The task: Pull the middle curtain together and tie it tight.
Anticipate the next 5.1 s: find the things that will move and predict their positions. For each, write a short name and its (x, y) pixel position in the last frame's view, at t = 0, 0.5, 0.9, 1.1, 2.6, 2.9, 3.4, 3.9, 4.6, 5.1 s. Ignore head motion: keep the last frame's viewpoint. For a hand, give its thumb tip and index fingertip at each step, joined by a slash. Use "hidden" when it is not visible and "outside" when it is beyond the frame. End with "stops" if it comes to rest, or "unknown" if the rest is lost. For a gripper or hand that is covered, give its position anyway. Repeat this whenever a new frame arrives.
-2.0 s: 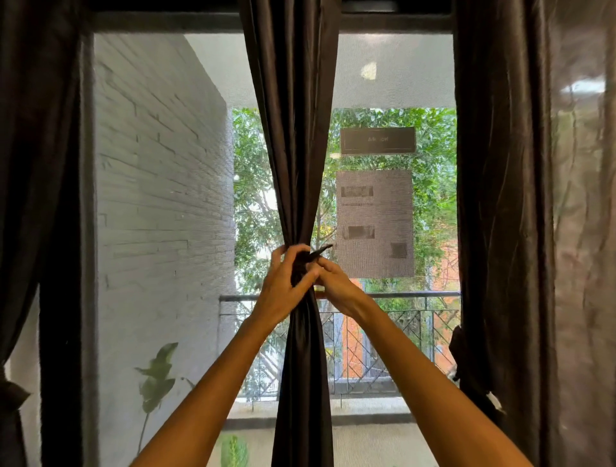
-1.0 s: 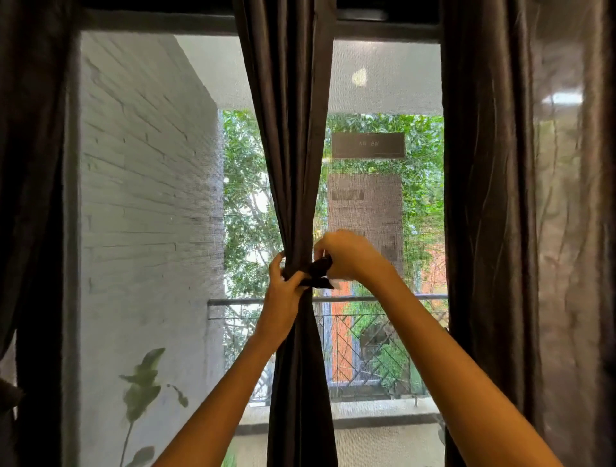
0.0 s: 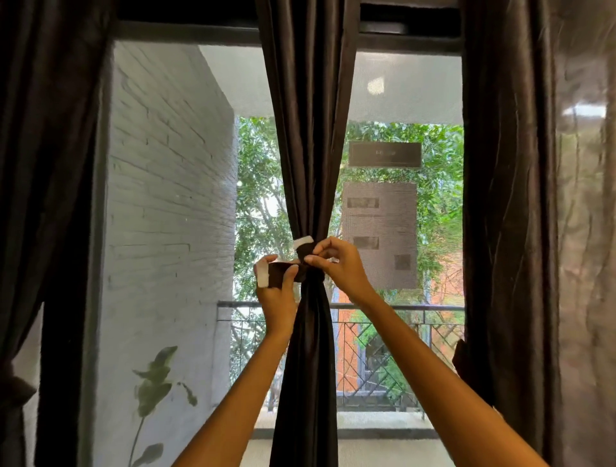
brown tieback with white tips: (296, 268) (312, 265) (313, 272) (307, 271) (308, 272) (312, 271) (307, 265) (306, 270) (306, 280) (299, 290)
left hand: (291, 264)/(288, 258) (304, 276)/(319, 263) (311, 272)/(305, 249) (308, 272)/(302, 253) (299, 264)/(306, 259) (307, 263)/(307, 258) (299, 264)/(300, 256) (294, 259)/(300, 257) (284, 245)/(288, 242) (326, 292)/(316, 287)
right hand: (307, 258)/(316, 254) (314, 240)/(318, 236) (301, 256)/(306, 248) (304, 263)/(300, 257) (312, 284)/(310, 278) (304, 281)/(319, 280) (319, 263)/(327, 265) (321, 275)/(329, 274) (324, 321)/(331, 322) (284, 268)/(300, 247)

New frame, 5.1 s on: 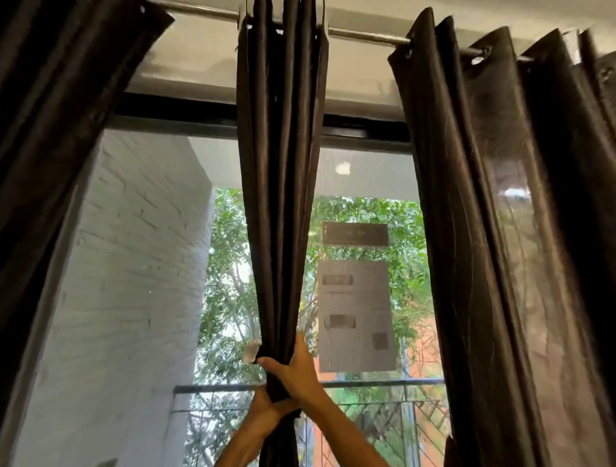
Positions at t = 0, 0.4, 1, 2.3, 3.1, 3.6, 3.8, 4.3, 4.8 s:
dark brown curtain panel: (279, 313) (281, 323) (331, 280) stops
dark brown curtain panel: (505, 289) (505, 289) (505, 289) (518, 281) (536, 279) (539, 290) (530, 289) (524, 263) (529, 265)
left hand: (304, 387)/(292, 379) (275, 380)/(277, 365) (444, 389)/(436, 359) (450, 284)/(446, 275) (479, 317)/(469, 295) (494, 321)/(474, 309) (475, 326)/(463, 308) (484, 324)/(477, 311) (488, 328)/(483, 323)
right hand: (258, 361)/(276, 335) (254, 374)/(283, 343) (456, 360)/(455, 337) (480, 311)/(474, 311) (484, 320)/(473, 303) (496, 389)/(474, 365) (528, 334)/(503, 318) (516, 221)/(535, 215) (514, 264)/(507, 254)

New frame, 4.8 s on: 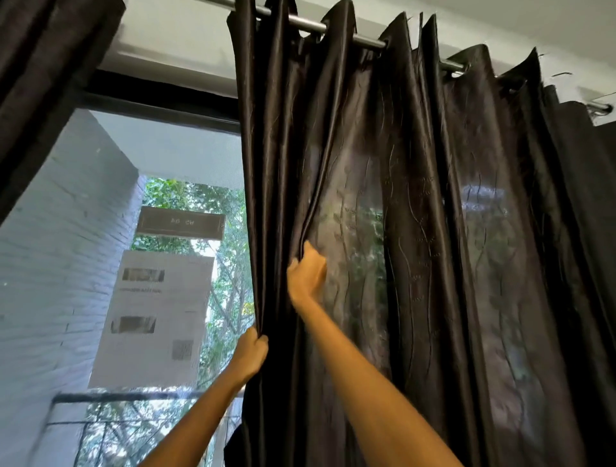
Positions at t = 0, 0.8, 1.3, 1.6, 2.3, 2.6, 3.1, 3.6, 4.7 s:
dark brown curtain panel: (313, 265) (350, 297) (354, 260) (352, 263) (343, 275) (335, 301) (338, 324) (325, 353) (311, 376)
brown tieback with white tips: (236, 448) (236, 448) (236, 448) (236, 448) (236, 448) (236, 448) (236, 448) hidden outside
left hand: (262, 339)/(269, 332) (317, 346)/(305, 325) (314, 357)/(307, 332) (328, 361)/(319, 339) (352, 356)/(337, 327) (338, 376)/(330, 342) (352, 366)/(338, 356) (322, 434)/(317, 411) outside/(277, 432)
right hand: (302, 262)/(303, 252) (297, 417)/(295, 412) (410, 231)/(438, 220) (395, 255)/(414, 241) (341, 339)/(334, 334) (334, 378)/(330, 352) (320, 390)/(313, 375) outside/(301, 430) outside/(299, 453)

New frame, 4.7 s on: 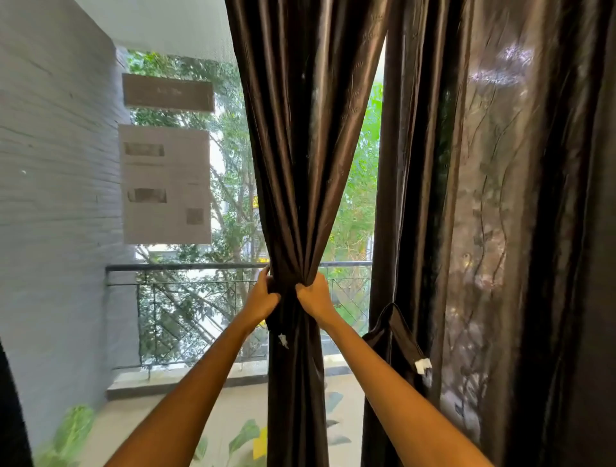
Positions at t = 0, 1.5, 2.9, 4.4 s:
dark brown curtain panel: (298, 221) (292, 223) (294, 236) (299, 236)
brown tieback with white tips: (278, 318) (291, 317) (307, 318) (316, 317)
left hand: (282, 291)/(276, 267) (282, 299)/(285, 309) (306, 304)/(308, 319) (306, 313)/(311, 330)
right hand: (299, 287)/(294, 279) (281, 278)/(290, 265) (288, 289)/(287, 312) (327, 289)/(343, 300)

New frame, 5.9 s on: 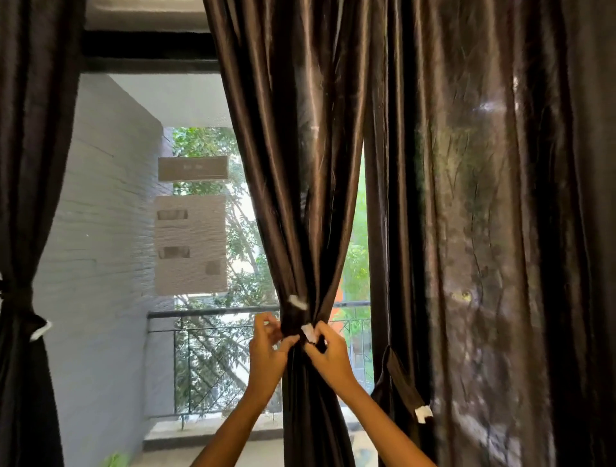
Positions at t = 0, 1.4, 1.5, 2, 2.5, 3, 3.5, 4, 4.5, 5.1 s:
dark brown curtain panel: (303, 255) (294, 254) (293, 253) (299, 261) (303, 263) (304, 265) (302, 266) (304, 269) (306, 271) (307, 275)
brown tieback with white tips: (300, 323) (294, 316) (292, 318) (293, 321) (301, 321) (308, 328) (305, 331) (302, 332) (304, 327) (309, 341)
left hand: (295, 339)/(286, 323) (291, 319)/(293, 308) (294, 321)/(298, 308) (291, 321)/(296, 330) (302, 329)/(298, 321) (309, 338)/(311, 315) (313, 340)/(310, 333) (295, 323)/(309, 329) (302, 329)/(301, 324) (296, 330)/(304, 338)
right hand: (306, 342)/(314, 342) (304, 330)/(302, 320) (300, 330)/(298, 323) (317, 315)/(312, 312) (312, 307)/(307, 308) (305, 323)/(311, 322) (311, 337)/(297, 322) (308, 327)/(302, 323) (307, 313)/(312, 316) (303, 350)/(307, 337)

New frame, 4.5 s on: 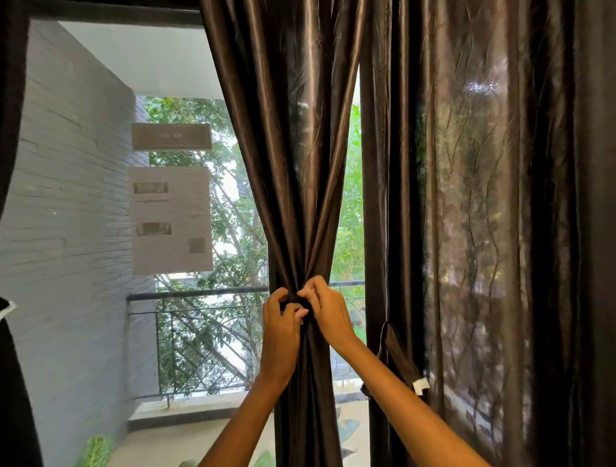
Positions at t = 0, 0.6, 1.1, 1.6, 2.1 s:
brown tieback with white tips: (299, 303) (304, 318) (302, 316) (301, 323) (310, 343)
left hand: (297, 305)/(296, 301) (291, 306)/(299, 315) (286, 302)/(293, 311) (283, 305)/(289, 317) (293, 319)/(300, 328)
right hand: (302, 290)/(308, 292) (299, 328)/(302, 314) (310, 318)/(311, 313) (309, 324)/(312, 325) (322, 353)/(334, 363)

